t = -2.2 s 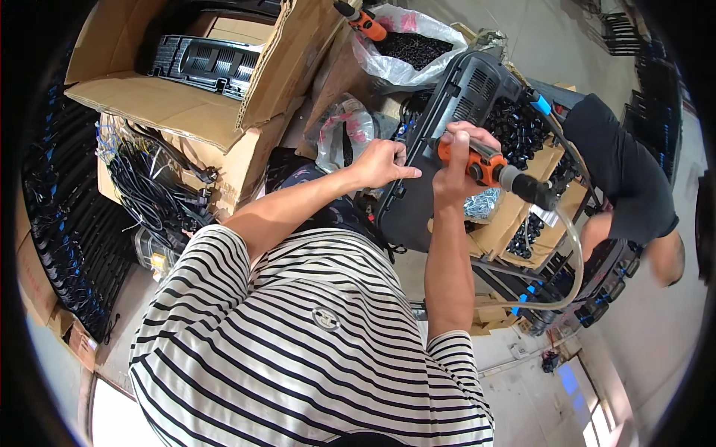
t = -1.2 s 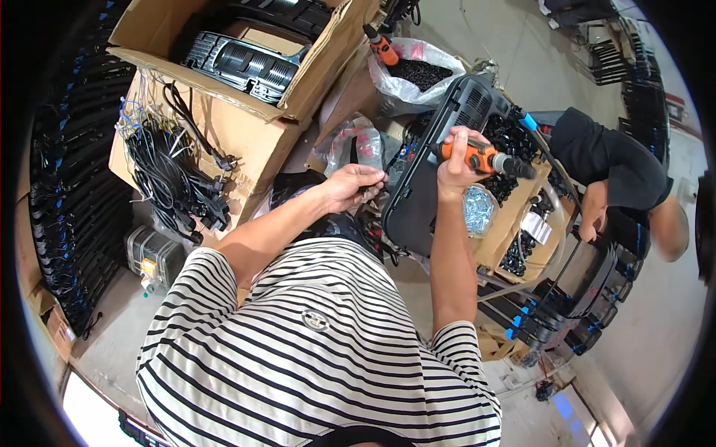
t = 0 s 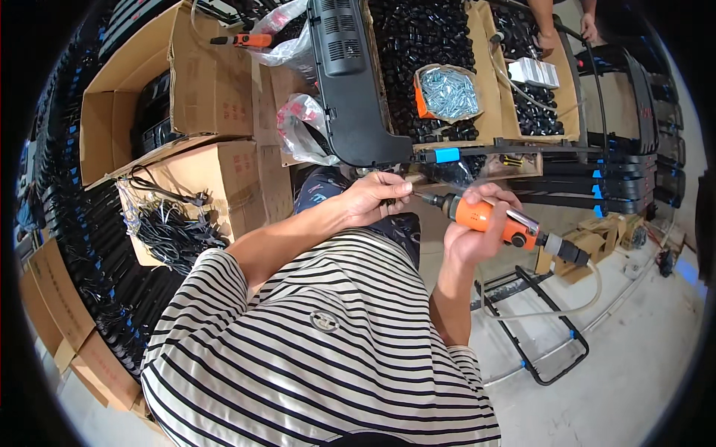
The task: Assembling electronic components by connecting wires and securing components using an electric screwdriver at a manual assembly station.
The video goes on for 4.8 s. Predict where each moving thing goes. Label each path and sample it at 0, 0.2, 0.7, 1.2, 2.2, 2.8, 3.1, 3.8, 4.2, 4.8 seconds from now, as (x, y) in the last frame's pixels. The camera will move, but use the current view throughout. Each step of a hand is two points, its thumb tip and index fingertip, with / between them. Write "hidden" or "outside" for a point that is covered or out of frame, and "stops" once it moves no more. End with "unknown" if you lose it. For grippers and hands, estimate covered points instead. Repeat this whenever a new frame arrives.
orange pneumatic screwdriver with air hose: (503, 225) (499, 215) (466, 169) (492, 188) (505, 241) (489, 225) (472, 188) (461, 169) (457, 167) (469, 208)
handful of small black screws: (388, 202) (391, 200) (347, 209) (354, 194) (399, 188) (394, 189) (353, 196) (334, 206) (339, 204) (365, 200)
left hand: (407, 181)/(407, 188) (405, 176)/(409, 188) (356, 182)/(367, 191) (363, 172)/(373, 181) (411, 164)/(421, 170) (401, 166)/(414, 171) (358, 176)/(374, 181) (344, 184)/(355, 190) (351, 181)/(359, 185) (378, 180)/(387, 183)
right hand: (504, 204)/(504, 196) (492, 191)/(491, 184) (442, 145)/(452, 142) (473, 158)/(478, 156) (506, 221)/(513, 202) (477, 199)/(489, 188) (451, 161)/(461, 157) (436, 144)/(438, 143) (432, 144)/(435, 144) (462, 192)/(452, 176)

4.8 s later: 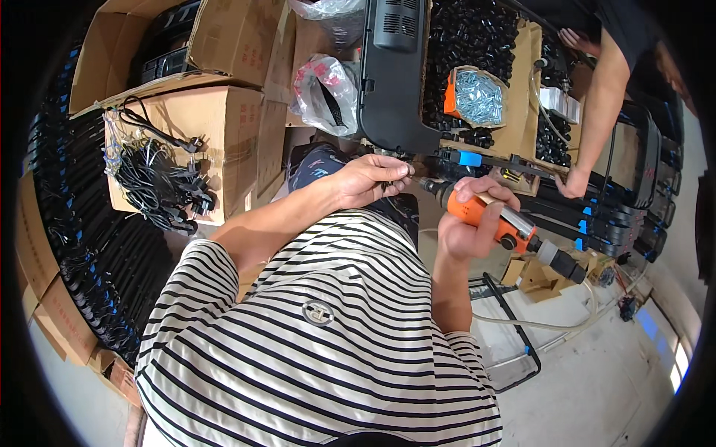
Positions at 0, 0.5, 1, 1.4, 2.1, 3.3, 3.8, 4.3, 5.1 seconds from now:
orange pneumatic screwdriver with air hose: (503, 225) (494, 216) (458, 185) (446, 180) (449, 172) (424, 117) (395, 104) (399, 97) (444, 92)
handful of small black screws: (384, 184) (373, 184) (347, 171) (339, 179) (354, 174) (332, 157) (327, 156) (329, 154) (343, 127)
left hand: (403, 167)/(410, 172) (393, 166)/(398, 172) (354, 147)/(365, 160) (347, 155)/(355, 164) (365, 151)/(376, 156) (337, 130)/(352, 139) (333, 130)/(344, 132) (336, 127)/(343, 127) (357, 100)/(366, 101)
right hand: (502, 208)/(494, 189) (493, 196)/(487, 181) (433, 156)/(445, 149) (415, 152)/(426, 146) (414, 147)/(429, 140) (386, 93)/(395, 85) (355, 89)/(365, 83) (359, 84)/(368, 83) (411, 68)/(407, 64)

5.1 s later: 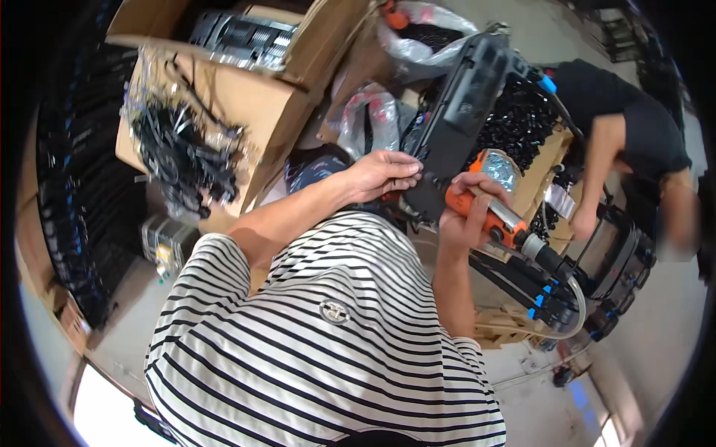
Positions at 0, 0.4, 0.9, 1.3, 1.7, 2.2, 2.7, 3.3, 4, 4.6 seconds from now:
orange pneumatic screwdriver with air hose: (499, 222) (555, 197) (588, 138) (586, 93) (580, 83) (588, 102) (599, 117) (574, 69) (558, 54) (578, 87)
handful of small black screws: (392, 182) (446, 133) (462, 85) (431, 76) (437, 76) (458, 75) (487, 74) (449, 63) (443, 61) (460, 70)
left hand: (413, 165)/(418, 167) (471, 124)/(472, 129) (478, 79)/(483, 90) (446, 68)/(451, 75) (455, 67)/(456, 77) (476, 63)/(476, 73) (502, 62)/(505, 71) (461, 46)/(466, 57) (457, 48)/(462, 53) (474, 58)/(479, 64)
right hand: (486, 193)/(484, 185) (563, 185)/(555, 171) (591, 117)/(585, 112) (580, 70)/(580, 73) (570, 60)/(572, 64) (578, 73)/(579, 77) (600, 110)/(595, 96) (564, 45)/(570, 51) (543, 31)/(549, 36) (569, 69)/(562, 61)

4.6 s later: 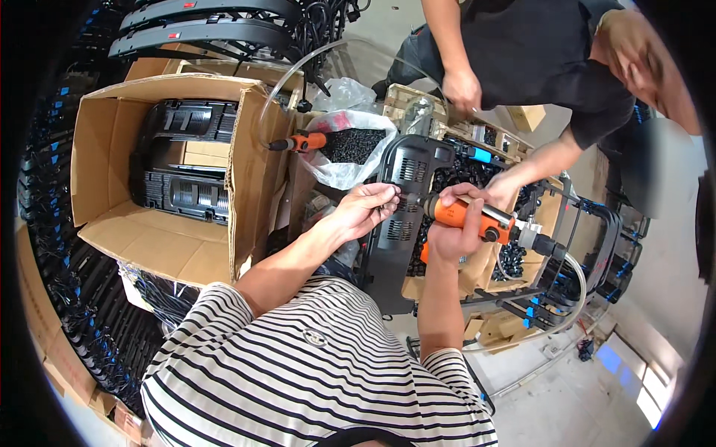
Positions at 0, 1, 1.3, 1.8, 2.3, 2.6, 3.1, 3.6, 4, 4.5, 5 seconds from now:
orange pneumatic screwdriver with air hose: (488, 223) (440, 183) (445, 173) (479, 335) (436, 359) (422, 369) (445, 366) (455, 393) (447, 395) (441, 390) (424, 319)
handful of small black screws: (377, 209) (318, 235) hidden hidden hidden hidden hidden hidden hidden hidden hidden
handful of small black screws: hidden hidden hidden hidden hidden hidden (322, 173) (375, 316) (375, 324) (370, 320) (358, 310)
left hand: (389, 188)/(396, 191) (321, 216)/(329, 220) (327, 239)/(332, 243) (334, 240)/(332, 234) (346, 145)/(350, 139) (355, 145)/(354, 142) (330, 156)/(336, 156) (381, 302)/(389, 308) (383, 313)/(393, 316) (381, 307)/(389, 310) (329, 273)/(337, 273)
right hand: (479, 202)/(471, 193) (417, 157)/(425, 158) (421, 151)/(427, 150) (482, 327)/(481, 311) (431, 344)/(434, 345) (424, 355)/(424, 356) (450, 355)/(451, 353) (456, 389)/(463, 375) (445, 392)/(453, 379) (438, 385)/(446, 370) (409, 301)/(414, 299)

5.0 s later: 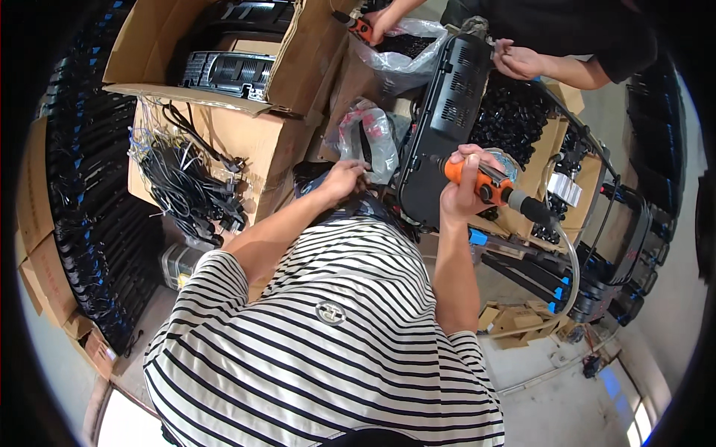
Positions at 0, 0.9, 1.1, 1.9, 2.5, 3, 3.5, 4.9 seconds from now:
orange pneumatic screwdriver with air hose: (489, 186) (467, 171) (484, 202) (498, 233) (498, 231) (474, 209) (454, 202) (536, 189)
handful of small black screws: (400, 189) (378, 181) (386, 181) (398, 195) (398, 198) hidden hidden (411, 149)
left hand: (365, 166)/(373, 171) (387, 164)/(395, 167) (398, 164)/(408, 167) (412, 180)/(420, 183) (412, 182)/(421, 187) (373, 170)/(376, 175) (367, 173)/(373, 174) (432, 130)/(438, 139)
right hand: (473, 156)/(478, 154) (443, 149)/(454, 144) (467, 173)/(473, 165) (501, 215)/(495, 201) (499, 211)/(492, 201) (456, 181)/(462, 177) (428, 173)/(435, 167) (538, 172)/(532, 156)

